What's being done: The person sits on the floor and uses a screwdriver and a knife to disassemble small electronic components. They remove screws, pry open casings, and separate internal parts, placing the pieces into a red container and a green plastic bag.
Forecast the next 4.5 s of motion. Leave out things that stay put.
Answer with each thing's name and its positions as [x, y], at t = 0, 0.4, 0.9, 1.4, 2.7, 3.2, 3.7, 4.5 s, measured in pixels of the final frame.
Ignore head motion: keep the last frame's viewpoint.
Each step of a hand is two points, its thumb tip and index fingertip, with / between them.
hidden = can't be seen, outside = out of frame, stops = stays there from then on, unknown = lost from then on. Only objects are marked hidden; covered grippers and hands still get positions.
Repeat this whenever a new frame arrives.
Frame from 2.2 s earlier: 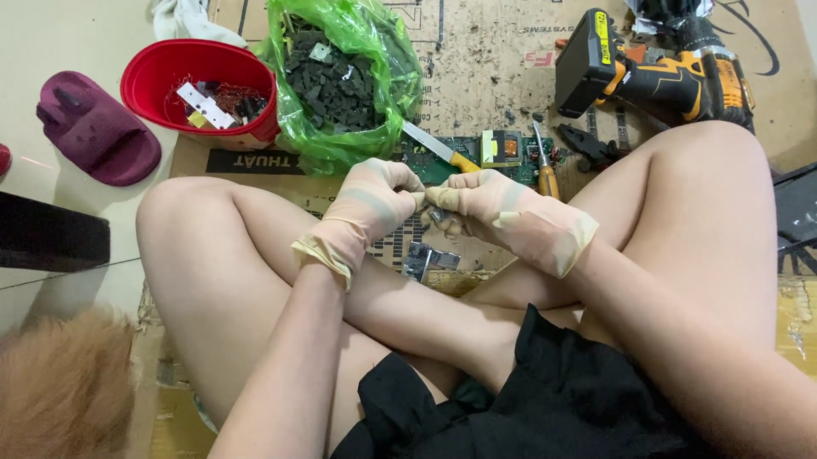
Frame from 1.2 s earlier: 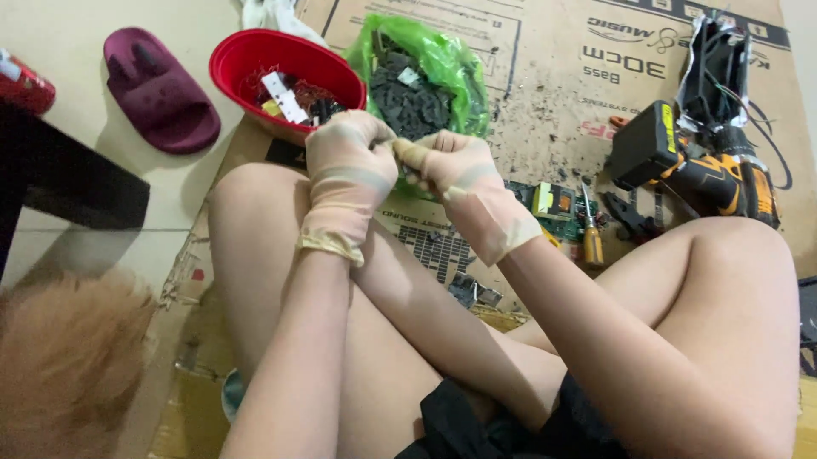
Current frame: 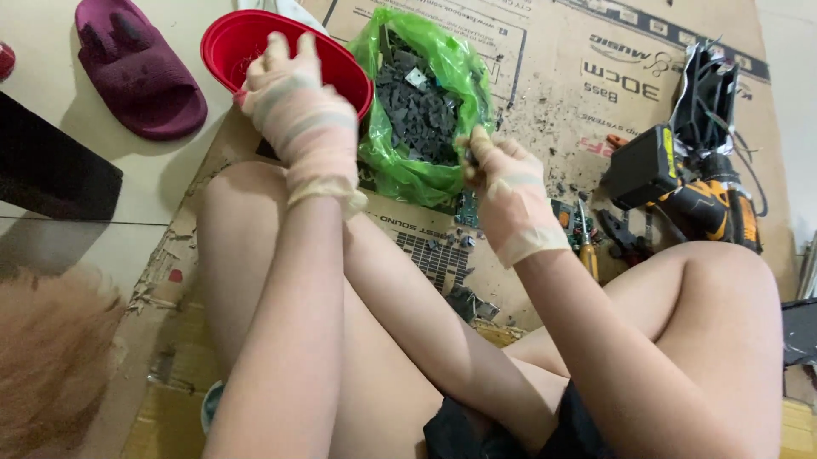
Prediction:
small square metal-backed chip: [416, 78] [416, 78] [416, 78] [416, 78] hidden hidden [451, 116] [431, 119]
small black electronic component: [470, 138] [458, 113] [435, 122] [394, 117] [421, 78] [409, 72] [370, 62] [383, 63]
left hand: [317, 70]/[281, 40] [463, 134]/[446, 162] [436, 136]/[436, 140] [392, 121]/[391, 129] [415, 83]/[411, 83] [405, 76]/[399, 78] [364, 70]/[367, 71] [375, 70]/[373, 73]
right hand: [477, 134]/[466, 142] [466, 106]/[466, 109] [440, 108]/[443, 110] [425, 89]/[441, 69] [441, 105]/[439, 109] [424, 108]/[422, 105] [455, 121]/[456, 114] [444, 115]/[442, 129]

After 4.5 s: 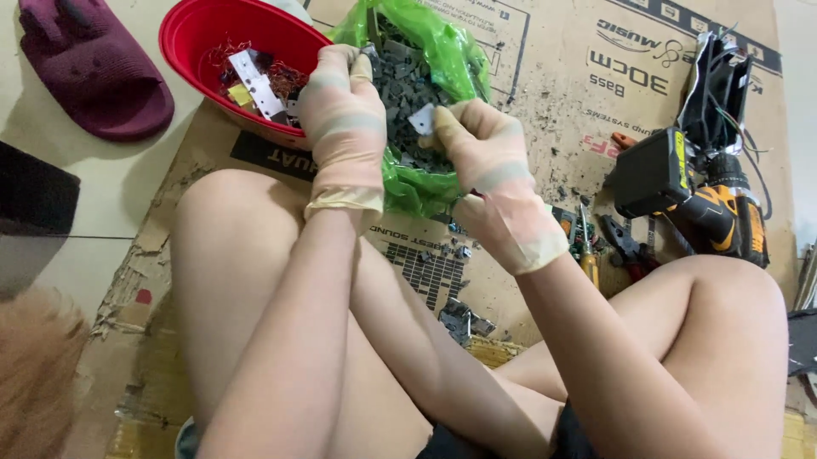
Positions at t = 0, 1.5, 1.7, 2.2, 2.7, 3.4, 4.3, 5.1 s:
yellow-handled knife: [531, 236] [531, 236] [531, 236] [531, 236] [531, 236] [531, 236] [531, 236] [544, 197]
small square metal-backed chip: [423, 120] [439, 117] [440, 109] [452, 105] [449, 107] [449, 114] [409, 99] [405, 123]
left hand: [358, 59]/[357, 62] [421, 100]/[422, 98] [425, 115]/[428, 105] [454, 115]/[447, 115] [452, 117]/[453, 113] [449, 127]/[448, 129] [405, 98]/[427, 96] [416, 130]/[418, 126]
right hand: [438, 115]/[435, 130] [461, 91]/[449, 117] [448, 104]/[443, 119] [464, 96]/[458, 108] [458, 91]/[459, 134] [457, 102]/[451, 129] [531, 184]/[530, 187] [524, 185]/[518, 164]

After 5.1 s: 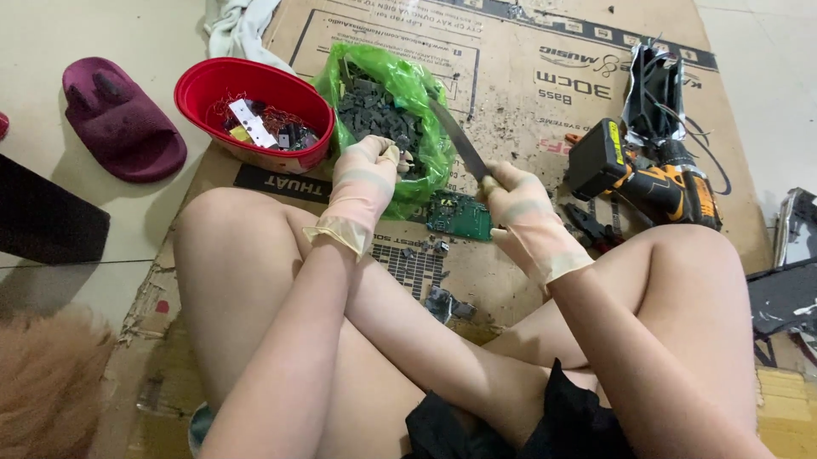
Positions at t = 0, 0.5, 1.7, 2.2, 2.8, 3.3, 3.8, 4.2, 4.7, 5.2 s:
yellow-handled knife: [483, 176] [407, 160] [395, 151] [391, 148] [399, 148] [406, 142] [405, 147] [401, 154] [406, 148] [399, 157]
small square metal-backed chip: [388, 145] [404, 157] [405, 153] [400, 149] [404, 148] [407, 151] [404, 145] [406, 149] [412, 150] [406, 155]
left hand: [397, 149]/[400, 148] [398, 157]/[400, 149] [403, 160]/[405, 157] [398, 154]/[401, 150] [395, 163]/[407, 157] [410, 153]/[417, 150] [398, 145]/[398, 144] [399, 152]/[392, 148] [413, 149]/[412, 149] [414, 156]/[414, 159]
right hand: [490, 181]/[486, 166] [415, 177]/[409, 139] [403, 164]/[403, 141] [402, 156]/[393, 140] [406, 164]/[406, 133] [414, 154]/[411, 136] [414, 151]/[413, 125] [413, 170]/[404, 130] [415, 152]/[399, 146] [405, 170]/[401, 181]

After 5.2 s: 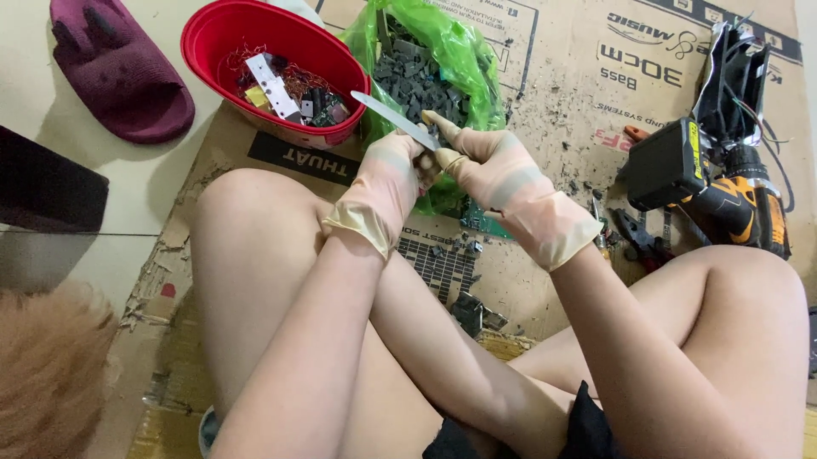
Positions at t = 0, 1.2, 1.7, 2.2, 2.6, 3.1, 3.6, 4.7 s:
yellow-handled knife: [430, 143] [431, 130] [434, 133] [433, 126] [439, 118] [429, 129] [423, 131] [538, 200]
small square metal-backed chip: [428, 131] [427, 125] [422, 124] [427, 119] [430, 113] [428, 123] [418, 125] hidden
left hand: [437, 134]/[437, 137] [419, 132]/[415, 126] [413, 130]/[409, 139] [423, 112]/[413, 139] [426, 115]/[429, 137] [416, 114]/[424, 126] [412, 133]/[416, 128] [379, 118]/[367, 109]
right hand: [435, 159]/[429, 172] [433, 146]/[427, 112] [443, 147]/[446, 175] [425, 135]/[456, 178] [439, 110]/[432, 123] [433, 136]/[421, 123] [427, 142]/[418, 136] [547, 161]/[517, 145]

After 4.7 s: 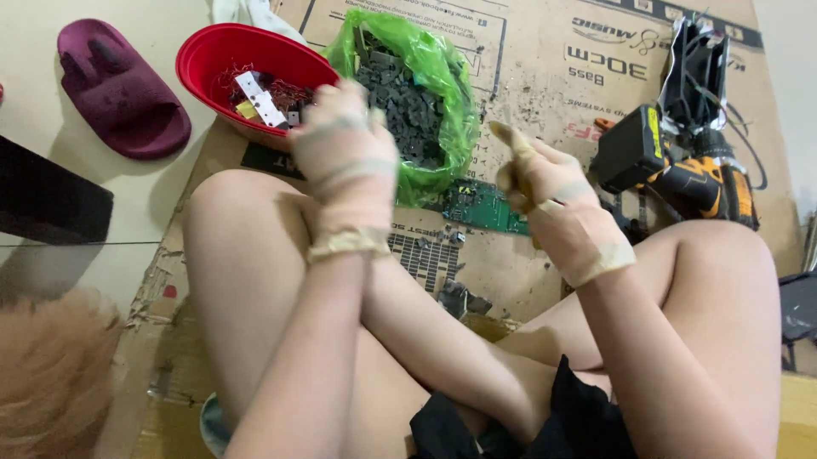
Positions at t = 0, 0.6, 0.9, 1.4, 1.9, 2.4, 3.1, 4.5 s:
yellow-handled knife: [514, 172] [554, 223] [536, 193] [444, 157] [416, 134] [415, 133] [447, 122] [568, 215]
left hand: [368, 111]/[357, 104] [468, 206]/[465, 206] [452, 179]/[461, 160] [410, 141]/[420, 149] [394, 131]/[392, 132] [395, 118]/[394, 119] [395, 120]/[397, 121] [430, 220]/[428, 213]
right hand: [517, 134]/[493, 126] [568, 197]/[545, 184] [546, 188]/[530, 181] [450, 181]/[453, 128] [429, 152]/[423, 109] [418, 142]/[412, 129] [452, 111]/[440, 139] [573, 179]/[559, 195]

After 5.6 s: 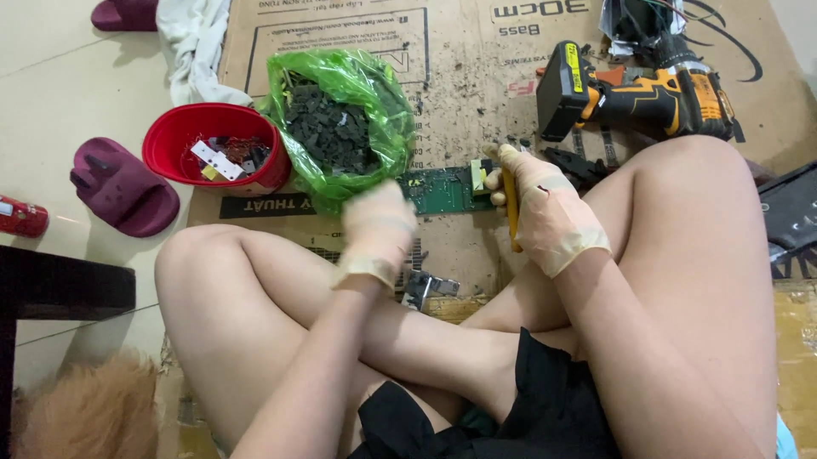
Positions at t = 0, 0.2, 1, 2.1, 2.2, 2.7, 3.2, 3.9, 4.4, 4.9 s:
yellow-handled knife: [507, 176] [507, 178] [513, 147] [418, 188] [417, 190] [408, 198] [403, 196] [402, 181] stops
metal heat sink with attached components: [426, 288] [426, 288] hidden [408, 200] [406, 201] [402, 192] [399, 188] [401, 179] stops
left hand: [410, 212]/[399, 221] [361, 161]/[337, 150] [427, 245]/[422, 246] [394, 175]/[403, 187] [389, 176]/[403, 188] [376, 173]/[388, 176] [371, 178]/[387, 177] [402, 184]/[394, 173] [405, 189]/[388, 169] [399, 184]/[387, 172]
right hand: [507, 147]/[505, 165] [503, 148]/[501, 165] [506, 156]/[516, 150] [418, 202]/[415, 161] [419, 203]/[415, 163] [417, 200]/[416, 148] [408, 207]/[407, 164] [413, 204]/[420, 166] [420, 218]/[414, 139] [414, 202]/[414, 138]

